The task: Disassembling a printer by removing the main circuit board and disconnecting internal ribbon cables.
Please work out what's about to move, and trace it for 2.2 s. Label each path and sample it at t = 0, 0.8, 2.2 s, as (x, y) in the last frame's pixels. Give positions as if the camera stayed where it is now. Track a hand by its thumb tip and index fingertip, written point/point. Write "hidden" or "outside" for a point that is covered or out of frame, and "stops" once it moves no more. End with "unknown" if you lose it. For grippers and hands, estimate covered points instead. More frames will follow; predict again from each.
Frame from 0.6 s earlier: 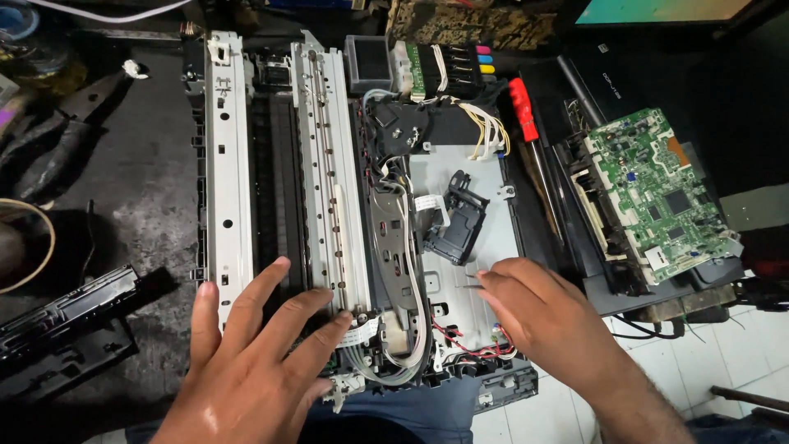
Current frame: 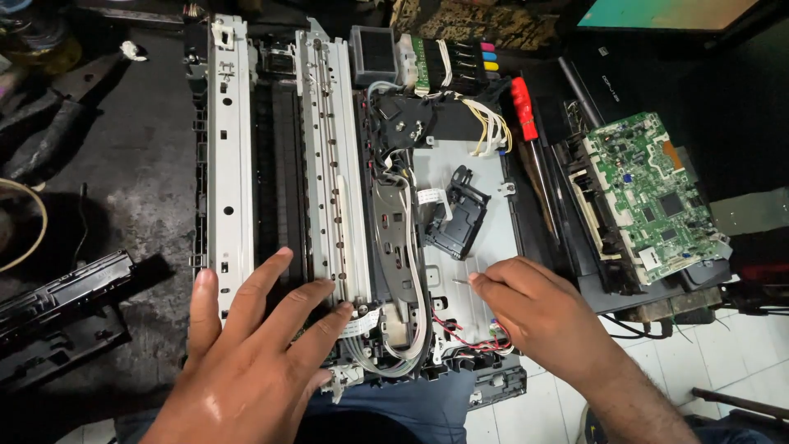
left hand: (307, 378)/(343, 318) (309, 368)/(342, 314) (289, 357)/(335, 313)

